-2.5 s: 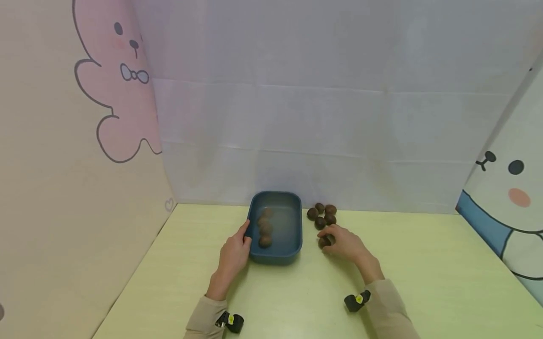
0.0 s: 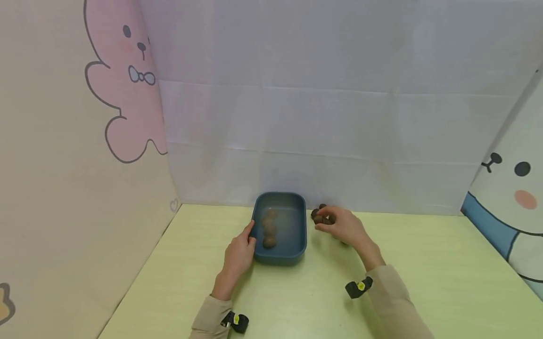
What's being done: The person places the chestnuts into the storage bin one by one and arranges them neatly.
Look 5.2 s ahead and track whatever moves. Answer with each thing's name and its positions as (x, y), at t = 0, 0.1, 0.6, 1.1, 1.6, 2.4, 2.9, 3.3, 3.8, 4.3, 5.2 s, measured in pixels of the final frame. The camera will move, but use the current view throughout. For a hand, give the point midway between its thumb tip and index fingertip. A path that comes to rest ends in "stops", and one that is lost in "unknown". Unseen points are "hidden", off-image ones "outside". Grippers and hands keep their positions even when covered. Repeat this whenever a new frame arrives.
brown chestnut: (322, 219) (317, 217) (302, 212) (293, 206) (287, 205) (281, 210) (284, 212) stops
right hand: (316, 222) (312, 219) (297, 214) (288, 209) (281, 210) (277, 213) (280, 213) (285, 203) (301, 201) (318, 210) (340, 231)

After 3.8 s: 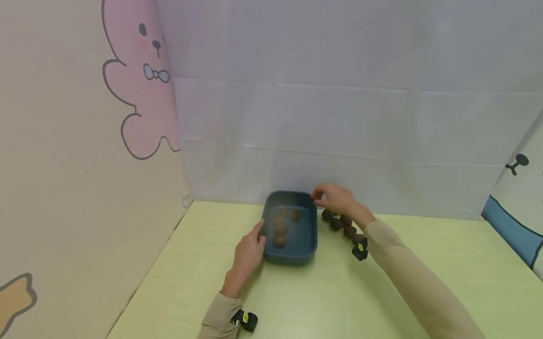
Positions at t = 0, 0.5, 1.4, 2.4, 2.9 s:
right hand: (312, 201) (329, 210) (352, 232) (357, 240) (359, 242)

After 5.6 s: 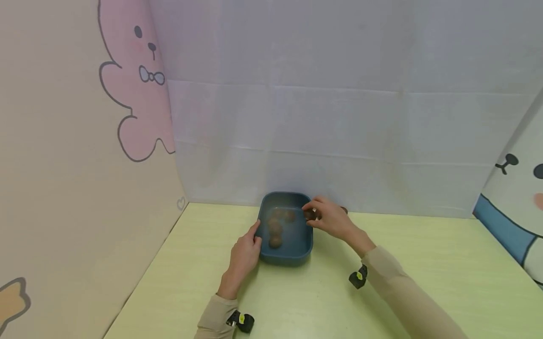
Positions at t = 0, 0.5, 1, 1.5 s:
brown chestnut: (310, 215) (297, 214) (292, 214) (289, 218)
right hand: (304, 217) (291, 217) (285, 218) (286, 225)

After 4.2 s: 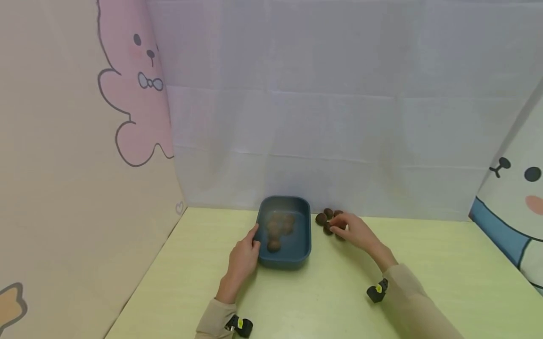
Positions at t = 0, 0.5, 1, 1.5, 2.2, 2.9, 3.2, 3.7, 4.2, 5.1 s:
brown chestnut: (340, 236) (340, 236) (341, 234) (343, 233) (332, 223) (309, 225) (300, 228) (290, 229) (286, 233) (287, 238)
right hand: (329, 227) (338, 230) (339, 233) (341, 235) (326, 225) (304, 227) (296, 229) (286, 232) (282, 235) (291, 224)

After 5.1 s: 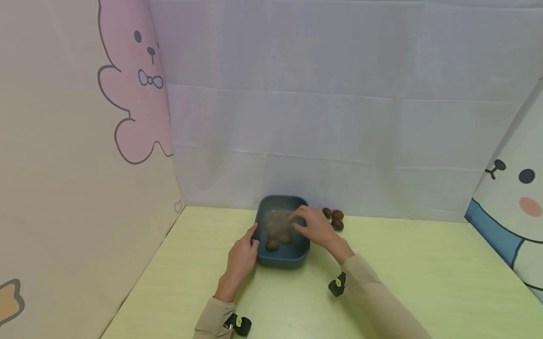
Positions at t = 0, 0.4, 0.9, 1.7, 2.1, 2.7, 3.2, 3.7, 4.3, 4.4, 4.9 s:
brown chestnut: (338, 225) (338, 225) (338, 225) (340, 225) (337, 222) (316, 220) (304, 225) (292, 229) (285, 236) (284, 237) (282, 242)
right hand: (289, 224) (308, 217) (331, 218) (337, 226) (333, 223) (313, 223) (296, 228) (286, 234) (280, 240) (280, 242) (281, 247)

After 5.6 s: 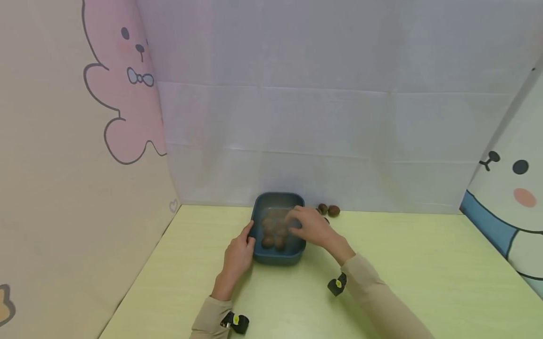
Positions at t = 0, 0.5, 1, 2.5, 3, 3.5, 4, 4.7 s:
brown chestnut: (324, 224) (324, 224) (324, 224) (326, 225) (326, 223) (315, 214) (299, 208) (294, 206)
right hand: (287, 228) (307, 220) (319, 220) (323, 227) (323, 225) (311, 215) (296, 209) (290, 210)

